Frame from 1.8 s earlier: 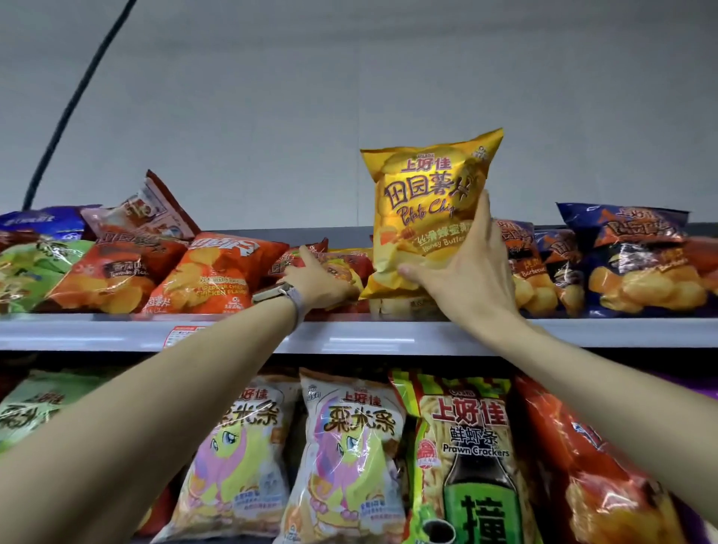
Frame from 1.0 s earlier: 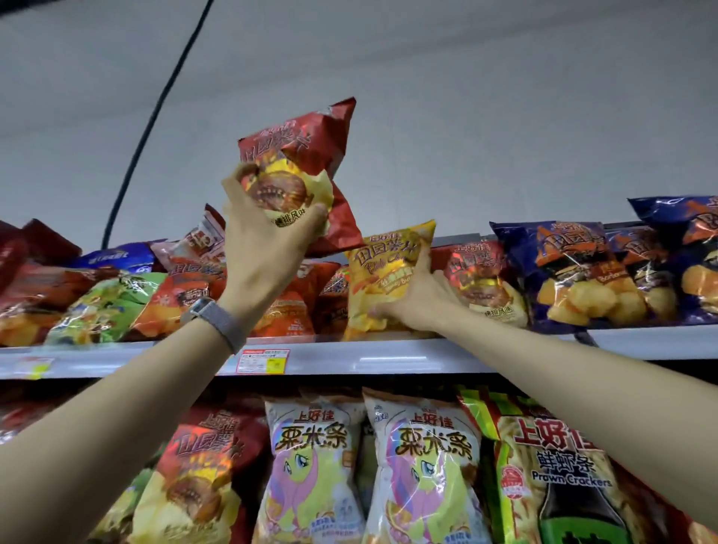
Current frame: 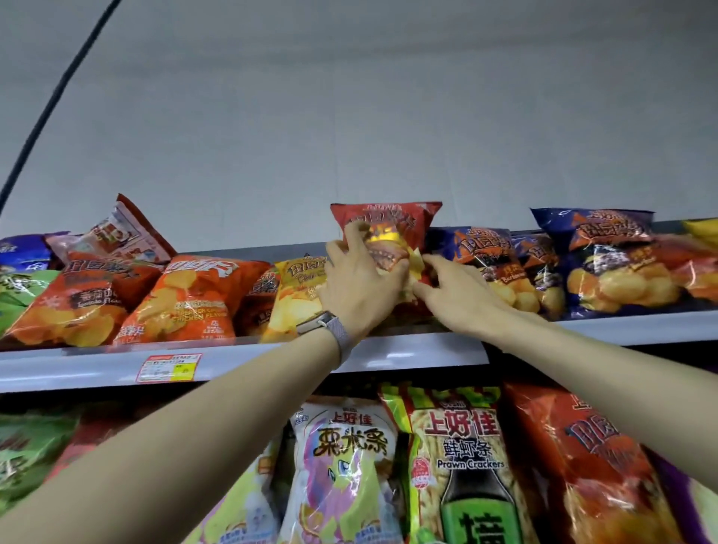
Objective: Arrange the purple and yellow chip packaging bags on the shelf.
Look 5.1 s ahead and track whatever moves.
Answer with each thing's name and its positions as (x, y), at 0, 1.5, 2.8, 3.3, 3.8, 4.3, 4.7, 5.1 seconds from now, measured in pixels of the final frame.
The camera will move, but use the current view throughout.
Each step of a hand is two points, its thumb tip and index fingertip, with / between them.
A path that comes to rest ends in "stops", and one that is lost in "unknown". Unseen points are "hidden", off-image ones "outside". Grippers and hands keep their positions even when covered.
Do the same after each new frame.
dark red steak chip bag: (385, 256) (407, 280) stops
orange chip bag with white lettering: (191, 301) (169, 301) (151, 293) (139, 303) stops
red-orange tomato chip bag: (81, 302) (69, 300) (2, 232) (62, 245) (213, 265) (220, 292) (220, 294) (214, 296)
left hand: (411, 263)/(372, 229) (57, 315)/(72, 288) outside (27, 258)/(7, 246) (199, 266)/(191, 260) (198, 297)/(199, 295) (193, 303)/(202, 302) (189, 300)/(197, 287)
right hand: (412, 281)/(417, 262) (159, 299)/(215, 296) (99, 318)/(189, 270) (142, 298)/(189, 304) (216, 291)/(246, 279) (227, 307)/(249, 307) (231, 309)/(254, 304) (215, 312)/(247, 302)

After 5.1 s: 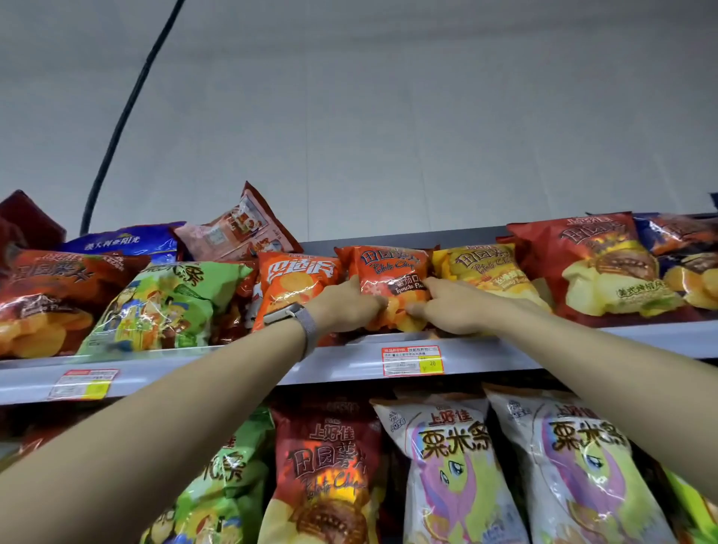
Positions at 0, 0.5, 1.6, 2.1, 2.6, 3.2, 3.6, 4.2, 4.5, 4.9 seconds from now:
red-orange tomato chip bag: (389, 286) (391, 288) (364, 289) stops
red-orange tomato chip bag: (50, 303) (50, 303) (33, 302) (64, 303) (14, 241) (47, 223) (162, 264) (172, 300) (180, 298) (173, 297)
light green corn stick bag: (163, 307) (163, 307) (115, 313) (106, 302) (99, 272) outside outside stops
left hand: (385, 290)/(371, 277) (373, 307)/(366, 297) (16, 298)/(21, 277) (61, 297)/(5, 285) outside (31, 225)/outside (177, 265)/(138, 244) outside outside outside
right hand: (404, 302)/(418, 292) (412, 299)/(424, 299) (132, 301)/(175, 319) (129, 318)/(179, 311) (138, 291)/(186, 272) (42, 339)/(109, 326) (162, 288)/(186, 296) (135, 321)/(213, 298) (147, 322)/(225, 288) (151, 323)/(223, 279)

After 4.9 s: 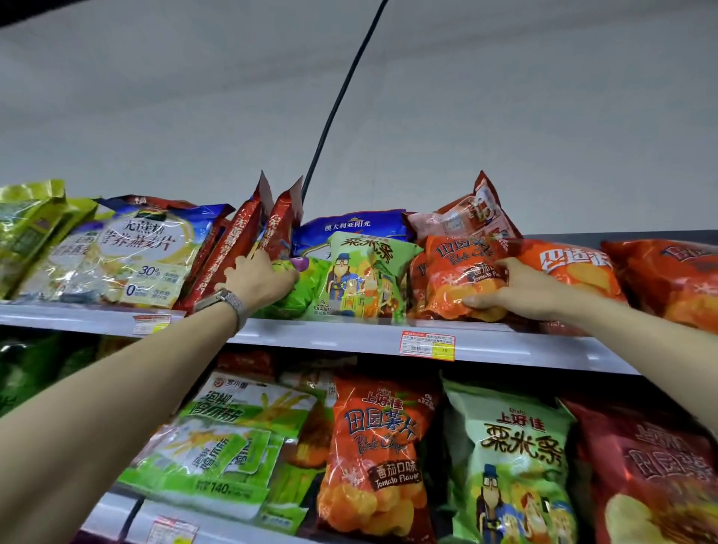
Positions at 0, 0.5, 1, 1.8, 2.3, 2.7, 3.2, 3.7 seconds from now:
red-orange tomato chip bag: (466, 276) (467, 279) (481, 279) (481, 279) (482, 278) (474, 277) (481, 277) (482, 273)
light green corn stick bag: (363, 277) (363, 277) (376, 272) (376, 273) (384, 275) (384, 272) (387, 269) (391, 265)
green snack bag with purple onion cartoon: (294, 287) (306, 275) (306, 275) (305, 276) (290, 278) stops
left hand: (306, 267)/(269, 270) (302, 269)/(276, 253) (302, 266)/(284, 253) (324, 300)/(287, 262) (388, 284)/(367, 230) (389, 282)/(361, 235) (395, 287)/(362, 236) (405, 291)/(387, 266)
right hand: (460, 298)/(495, 263) (459, 301)/(498, 271) (372, 303)/(367, 267) (381, 302)/(391, 278) (456, 304)/(466, 241) (475, 307)/(479, 230) (472, 308)/(495, 250) (480, 304)/(503, 253)

